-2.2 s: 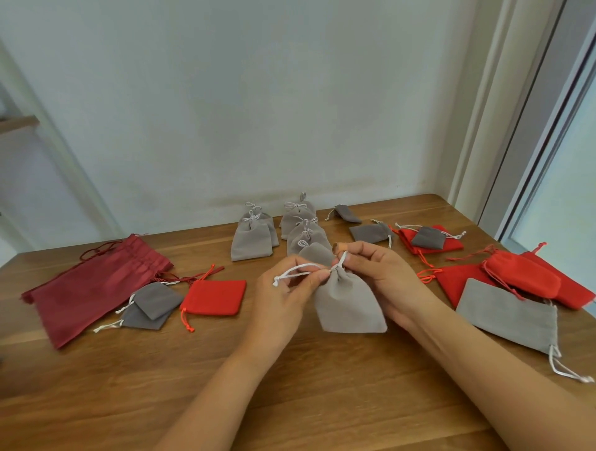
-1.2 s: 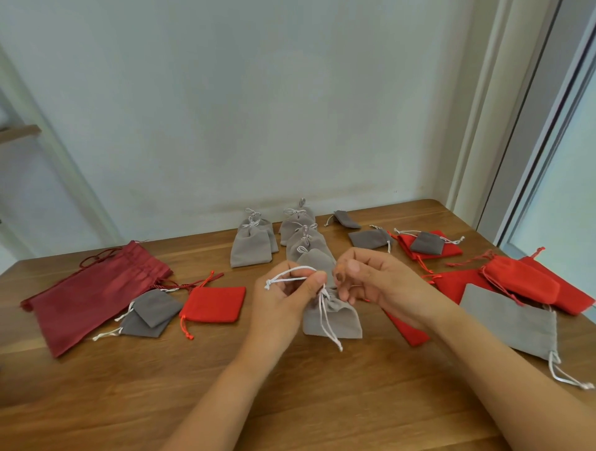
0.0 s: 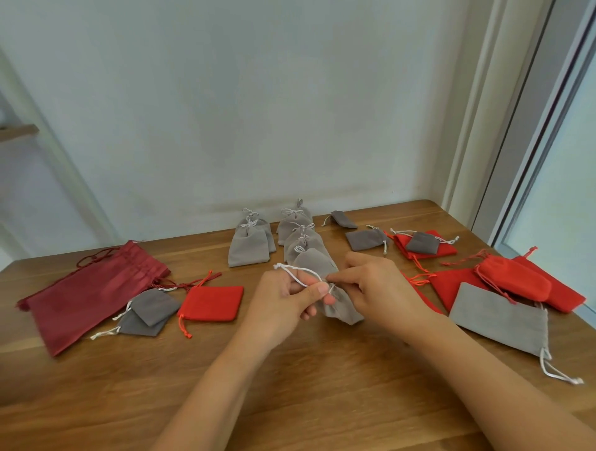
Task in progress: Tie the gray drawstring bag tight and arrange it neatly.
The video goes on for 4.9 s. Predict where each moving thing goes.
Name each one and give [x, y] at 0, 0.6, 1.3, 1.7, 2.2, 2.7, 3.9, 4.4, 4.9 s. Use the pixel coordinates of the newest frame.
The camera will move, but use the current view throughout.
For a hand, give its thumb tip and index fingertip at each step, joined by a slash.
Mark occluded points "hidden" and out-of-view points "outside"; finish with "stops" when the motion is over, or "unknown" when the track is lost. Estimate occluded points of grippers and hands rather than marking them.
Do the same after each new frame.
light gray drawstring bag: [342, 306] [330, 310] [343, 351] [345, 333] [325, 288] [332, 260] [346, 280] [355, 315] [344, 326]
left hand: [325, 284]/[330, 294] [303, 269]/[312, 284] [327, 296]/[339, 308] [316, 279]/[322, 305] [317, 290]/[315, 297] [317, 294]/[312, 287] [321, 286]/[325, 284] [328, 291]/[334, 287] [330, 284]/[330, 277]
right hand: [336, 286]/[323, 284] [325, 279]/[314, 274] [319, 284]/[311, 278] [319, 289]/[307, 273] [322, 282]/[324, 285] [322, 280]/[321, 276] [342, 264]/[332, 259] [329, 284]/[321, 283] [330, 289]/[326, 284]

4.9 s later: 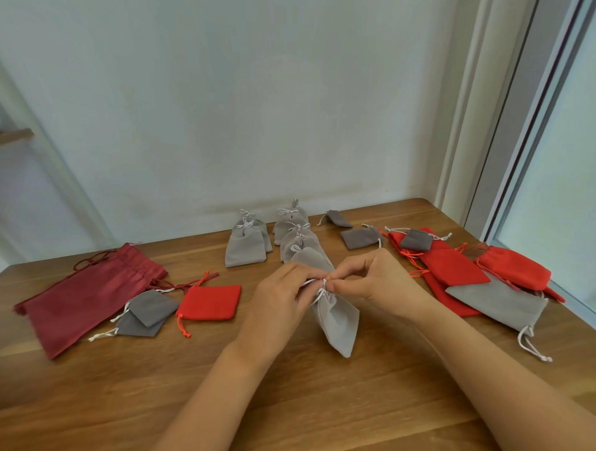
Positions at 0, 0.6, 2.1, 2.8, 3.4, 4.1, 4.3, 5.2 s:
light gray drawstring bag: [339, 322] [347, 300] [347, 297] [343, 326] [333, 330] [336, 326] [339, 327] [330, 304]
left hand: [325, 281]/[325, 274] [331, 287]/[329, 296] [325, 272]/[336, 287] [316, 280]/[321, 284] [311, 295]/[318, 299] [309, 300]/[315, 295] [314, 303]/[315, 295] [317, 281]/[317, 277]
right hand: [325, 285]/[321, 281] [338, 275]/[336, 273] [334, 261]/[337, 259] [320, 279]/[318, 274] [311, 291]/[308, 288] [313, 280]/[309, 277] [312, 283]/[308, 279] [314, 287]/[314, 282]

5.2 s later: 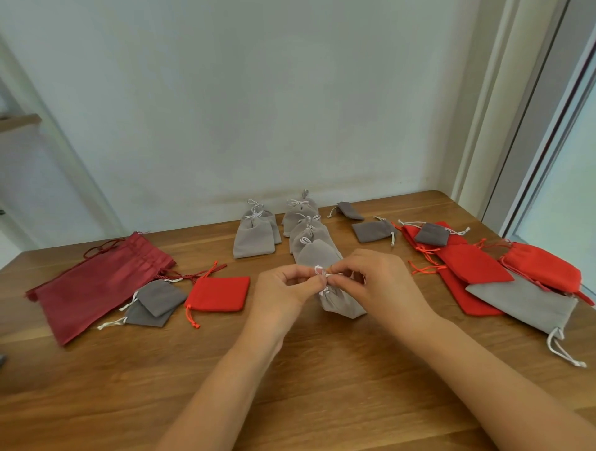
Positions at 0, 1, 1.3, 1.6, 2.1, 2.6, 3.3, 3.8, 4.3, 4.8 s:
light gray drawstring bag: [342, 299] [343, 280] [339, 273] [340, 264] [339, 267] [358, 282] [371, 329] [356, 336] [350, 335] [359, 351]
left hand: [329, 276]/[329, 271] [336, 280]/[336, 273] [323, 270]/[330, 269] [322, 279]/[326, 276] [317, 287]/[319, 283] [320, 294]/[317, 287] [334, 290]/[343, 282] [330, 292]/[336, 292] [339, 281]/[342, 277] [347, 293]/[346, 286]
right hand: [325, 281]/[325, 276] [324, 282]/[326, 281] [322, 287]/[330, 283] [319, 291]/[326, 289] [318, 295]/[318, 286] [317, 297]/[323, 290] [330, 297]/[338, 296] [332, 288]/[332, 295] [344, 287]/[366, 269] [348, 300]/[361, 274]

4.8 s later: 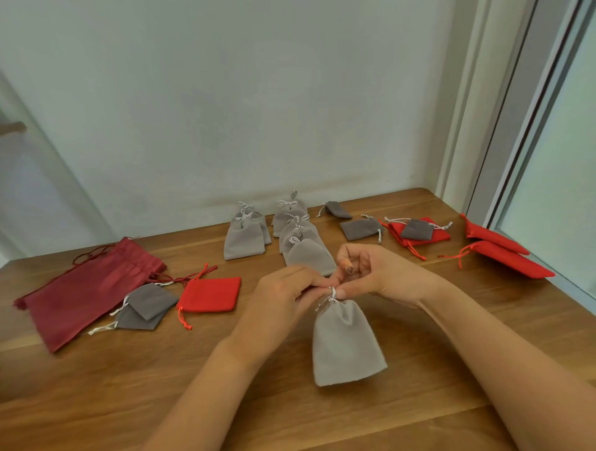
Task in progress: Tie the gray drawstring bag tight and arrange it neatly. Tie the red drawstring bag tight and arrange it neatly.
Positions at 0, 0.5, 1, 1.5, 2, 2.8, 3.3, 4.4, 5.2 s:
light gray drawstring bag: [346, 344] [340, 338] [342, 321] [340, 307] [343, 295] [332, 298] [242, 248] [242, 258] [242, 258]
small dark gray pouch: [417, 230] [417, 230] [417, 230] [417, 230] [417, 230] [417, 230] [417, 230] hidden [424, 270]
left hand: [333, 288]/[333, 282] [328, 285]/[332, 276] [327, 277]/[321, 275] [327, 279]/[327, 281] [326, 273]/[326, 275] [324, 271]/[318, 262] [231, 237]/[234, 230] [325, 241]/[322, 219] [381, 245]/[368, 232]
right hand: [335, 296]/[347, 270] [331, 291]/[347, 268] [337, 283]/[348, 264] [331, 270]/[346, 262] [334, 263]/[349, 254] [335, 255]/[341, 253] [313, 287]/[306, 252] [397, 224]/[399, 202] [416, 259]/[410, 250]

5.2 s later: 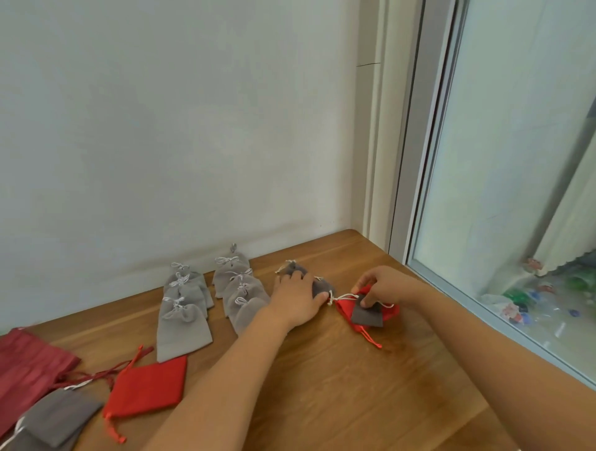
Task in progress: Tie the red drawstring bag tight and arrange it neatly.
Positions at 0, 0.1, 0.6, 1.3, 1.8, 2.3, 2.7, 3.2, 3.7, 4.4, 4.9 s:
small red drawstring bag: [369, 308] [372, 320] [396, 327] [367, 265] [358, 275] [362, 273] [349, 277] [349, 282] [354, 293] [354, 298] [354, 292]
small dark gray pouch: [367, 312] [376, 316] [364, 308] [394, 311] stops
left hand: [326, 292]/[312, 279] [334, 307]/[321, 291] [372, 313]/[328, 286] [323, 261]/[324, 265] [312, 266]/[325, 274] [329, 271]/[327, 268] [309, 273]/[314, 276] [294, 259]/[296, 264] [326, 272]/[328, 280] [323, 274]/[326, 285] [334, 275]/[332, 286]
right hand: [358, 303]/[352, 294] [350, 291]/[353, 292] [362, 270]/[363, 260] [349, 237]/[353, 229] [352, 262]/[348, 258] [345, 258]/[328, 263] [351, 256]/[346, 261] [359, 255]/[360, 263] [343, 259]/[322, 264] [336, 261]/[314, 263] [333, 264]/[317, 267]

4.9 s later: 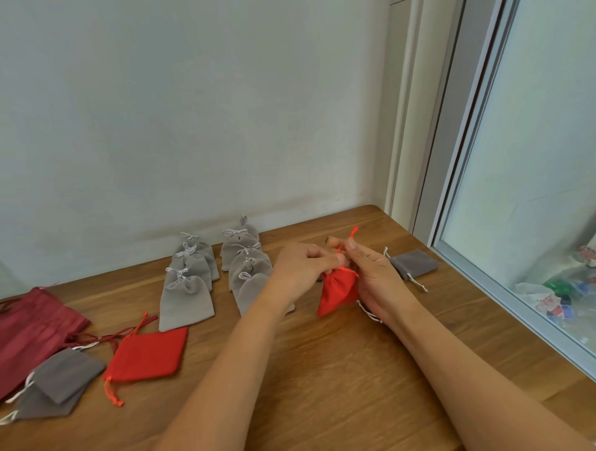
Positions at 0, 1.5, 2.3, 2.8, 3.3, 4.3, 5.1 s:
small red drawstring bag: [337, 289] [322, 283] [322, 282] [325, 299] [330, 292] [327, 238] [342, 279]
left hand: [344, 255]/[341, 267] [324, 258]/[329, 249] [327, 261]/[328, 262] [332, 259]/[336, 265] [321, 262]/[311, 268] [298, 239]/[286, 251] [317, 233]/[320, 248]
right hand: [343, 243]/[326, 245] [330, 265]/[336, 261] [329, 268]/[327, 267] [334, 265]/[344, 264] [338, 257]/[327, 265] [329, 262]/[322, 275] [347, 243]/[347, 256]

